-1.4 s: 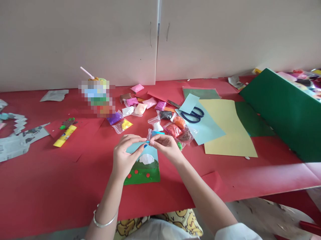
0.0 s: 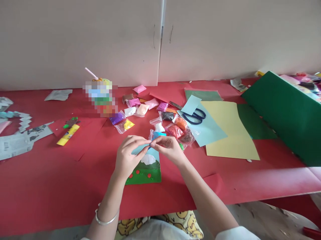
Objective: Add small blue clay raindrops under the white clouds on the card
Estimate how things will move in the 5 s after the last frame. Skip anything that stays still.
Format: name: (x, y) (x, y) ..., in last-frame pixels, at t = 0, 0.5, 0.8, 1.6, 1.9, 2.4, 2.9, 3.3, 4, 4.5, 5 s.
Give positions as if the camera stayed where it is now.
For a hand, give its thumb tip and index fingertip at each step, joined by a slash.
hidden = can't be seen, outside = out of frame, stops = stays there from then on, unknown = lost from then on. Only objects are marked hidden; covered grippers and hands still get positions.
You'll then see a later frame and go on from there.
small plastic bag of blue clay: (158, 135) (158, 135) (158, 135) (158, 135) (158, 135) (158, 135) (158, 135) (158, 135) (156, 137) (152, 138) (148, 142)
small blue clay raindrop: (150, 144) (141, 172) (142, 182) (142, 182) (143, 182) hidden hidden hidden (140, 182) stops
left hand: (147, 145)/(151, 142) (138, 171)/(141, 173) (140, 178)/(142, 181) (139, 182)/(142, 180) (139, 180)/(143, 181) (136, 185)/(143, 182) (138, 188)/(143, 179) (139, 189)/(142, 180) (134, 149)/(139, 144) (141, 141)/(145, 140) (141, 141)/(142, 140)
right hand: (150, 144)/(150, 146) (153, 140)/(152, 144) (153, 140)/(153, 143) (153, 141)/(152, 144) (150, 150)/(147, 150) (151, 151)/(147, 152) (151, 151)/(148, 152) (150, 151)/(147, 152) (158, 140)/(158, 127) (152, 141)/(150, 133) (147, 145)/(145, 138)

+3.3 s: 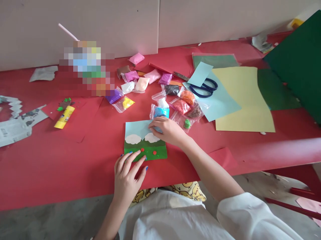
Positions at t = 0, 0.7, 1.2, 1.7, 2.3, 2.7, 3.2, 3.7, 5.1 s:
small plastic bag of blue clay: (160, 112) (158, 114) (153, 114) (148, 119) (149, 118) (148, 116) (149, 114) (149, 114) (152, 114)
small blue clay raindrop: hidden hidden hidden hidden hidden hidden (133, 114) (138, 115) (121, 108)
left hand: (143, 165)/(145, 157) (134, 127)/(139, 121) (141, 118)/(146, 117) (141, 119)/(142, 117) (141, 119)/(143, 117) (136, 115)/(138, 116) (133, 114)/(136, 113) (136, 116)/(140, 114) (122, 108)/(124, 106)
right hand: (152, 129)/(149, 130) (159, 117)/(159, 102) (154, 118)/(150, 109) (148, 122)/(146, 115) (151, 120)/(146, 114) (152, 120)/(146, 112) (152, 118)/(147, 108) (150, 119)/(146, 108) (155, 118)/(148, 108)

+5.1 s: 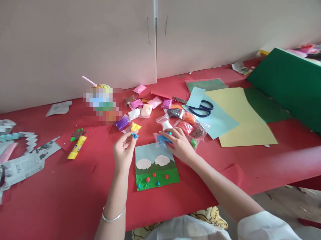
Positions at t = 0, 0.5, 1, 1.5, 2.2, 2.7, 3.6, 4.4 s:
left hand: (137, 135)/(137, 133) (169, 155)/(176, 147) (181, 173)/(177, 143) (177, 165)/(175, 140) (173, 160)/(171, 139) (165, 154)/(166, 137) (165, 153)/(165, 140) (156, 147)/(159, 142)
right hand: (165, 140)/(158, 132) (181, 119)/(158, 114) (186, 115)/(168, 101) (179, 114)/(160, 106) (174, 113)/(157, 108) (170, 113)/(152, 113) (172, 115)/(156, 116) (166, 119)/(150, 123)

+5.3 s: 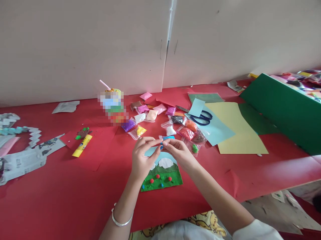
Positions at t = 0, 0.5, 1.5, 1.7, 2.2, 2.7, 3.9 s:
small blue clay raindrop: (162, 144) (162, 144) (164, 148) (165, 147) (165, 148) (162, 158) (150, 172)
left hand: (159, 145)/(163, 139) (161, 146)/(162, 139) (160, 149)/(164, 148) (161, 149)/(164, 143) (162, 150)/(166, 144) (160, 158)/(162, 155) (146, 174)/(148, 171)
right hand: (163, 142)/(161, 148) (163, 143)/(162, 149) (165, 146)/(164, 151) (165, 146)/(164, 149) (165, 146)/(164, 150) (160, 157)/(161, 159) (160, 166)/(155, 169)

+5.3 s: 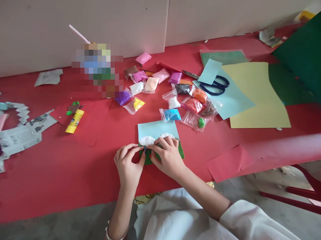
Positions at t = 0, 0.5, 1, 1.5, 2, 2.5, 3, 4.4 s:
small plastic bag of blue clay: (171, 115) (171, 115) (171, 115) (171, 115) (171, 115) (168, 115) (162, 119) (161, 119)
left hand: (142, 151)/(143, 149) (142, 151)/(143, 147) (127, 141)/(128, 132) (103, 91)/(99, 75) (125, 107)/(130, 104) (155, 117)/(159, 115) (158, 119)/(156, 121) (155, 123)/(156, 123)
right hand: (153, 150)/(147, 148) (152, 152)/(146, 147) (154, 151)/(146, 146) (174, 145)/(165, 138) (172, 122)/(170, 108) (164, 120)/(161, 110) (159, 123)/(153, 115) (162, 123)/(155, 118)

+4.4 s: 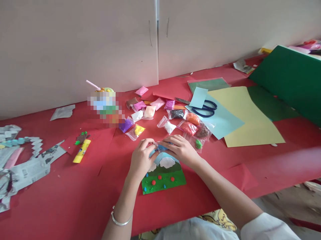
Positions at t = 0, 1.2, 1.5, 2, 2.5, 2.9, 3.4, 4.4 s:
small plastic bag of blue clay: (161, 147) (164, 136) stops
small lump of blue clay: hidden (168, 145) (163, 148) (164, 149) (151, 147) (146, 143) (154, 146) (138, 141)
tiny scrap of blue clay: hidden hidden hidden hidden (168, 141) (166, 141) (162, 145) (146, 140)
left hand: (157, 149)/(158, 148) (166, 150)/(169, 146) (160, 149)/(161, 148) (161, 149)/(165, 147) (148, 146)/(150, 145) (144, 145)/(148, 137) (152, 146)/(155, 143) (135, 143)/(139, 136)
right hand: (163, 149)/(157, 144) (169, 139)/(163, 137) (163, 148)/(159, 150) (164, 150)/(162, 149) (168, 144)/(169, 145) (167, 144)/(166, 142) (162, 147)/(162, 145) (151, 141)/(146, 139)

